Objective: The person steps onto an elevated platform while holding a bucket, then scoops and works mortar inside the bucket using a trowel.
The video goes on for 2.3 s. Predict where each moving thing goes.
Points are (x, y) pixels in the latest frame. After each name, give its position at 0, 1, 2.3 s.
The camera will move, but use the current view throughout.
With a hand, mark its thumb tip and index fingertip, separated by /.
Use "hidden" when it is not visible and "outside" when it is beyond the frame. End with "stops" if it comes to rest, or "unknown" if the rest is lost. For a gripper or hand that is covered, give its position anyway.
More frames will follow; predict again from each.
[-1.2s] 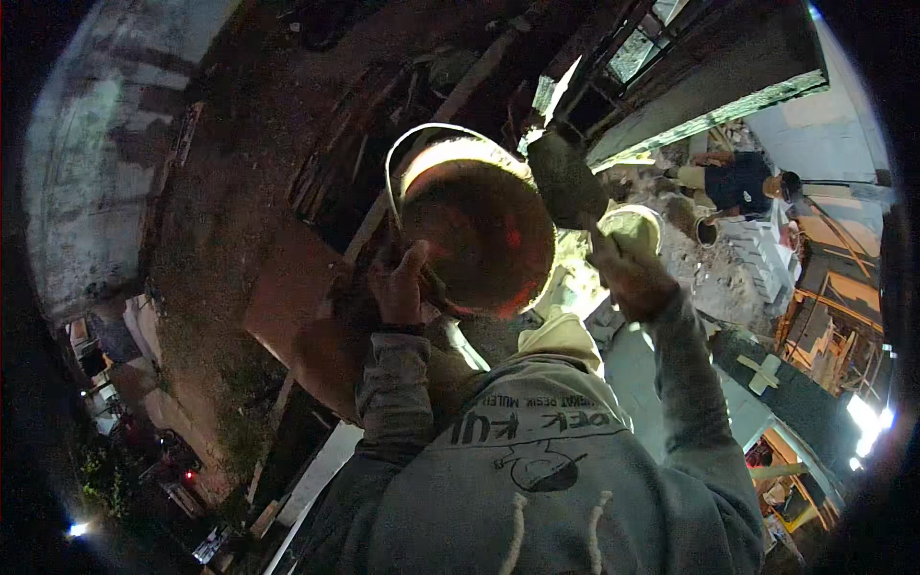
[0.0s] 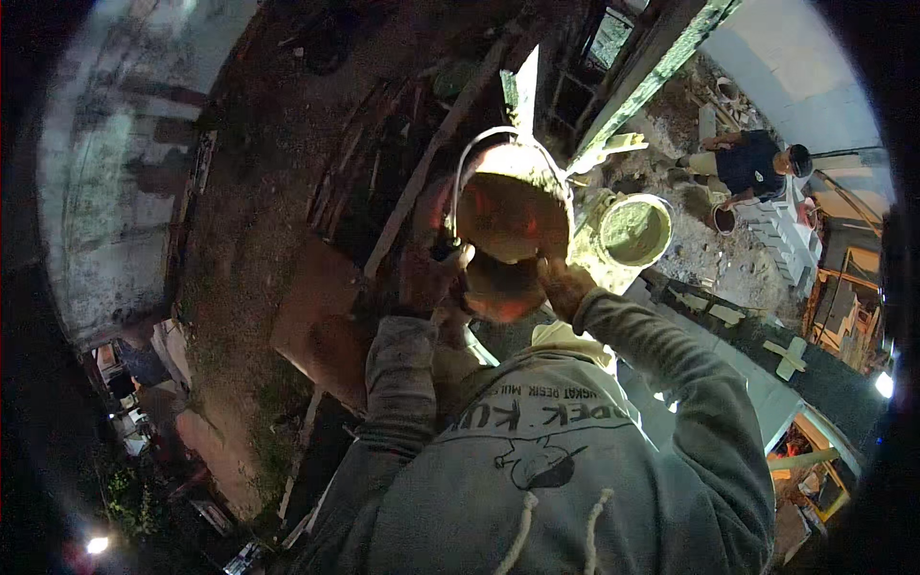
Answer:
red bucket with wire handle: (503, 230) (501, 233) (484, 239)
metal mortar trowel: (507, 276) (491, 276) (608, 239)
left hand: (472, 254)/(457, 245) (466, 251)/(460, 243) (427, 265)/(429, 256)
right hand: (544, 288)/(537, 257) (539, 310)/(516, 295) (626, 304)/(620, 296)

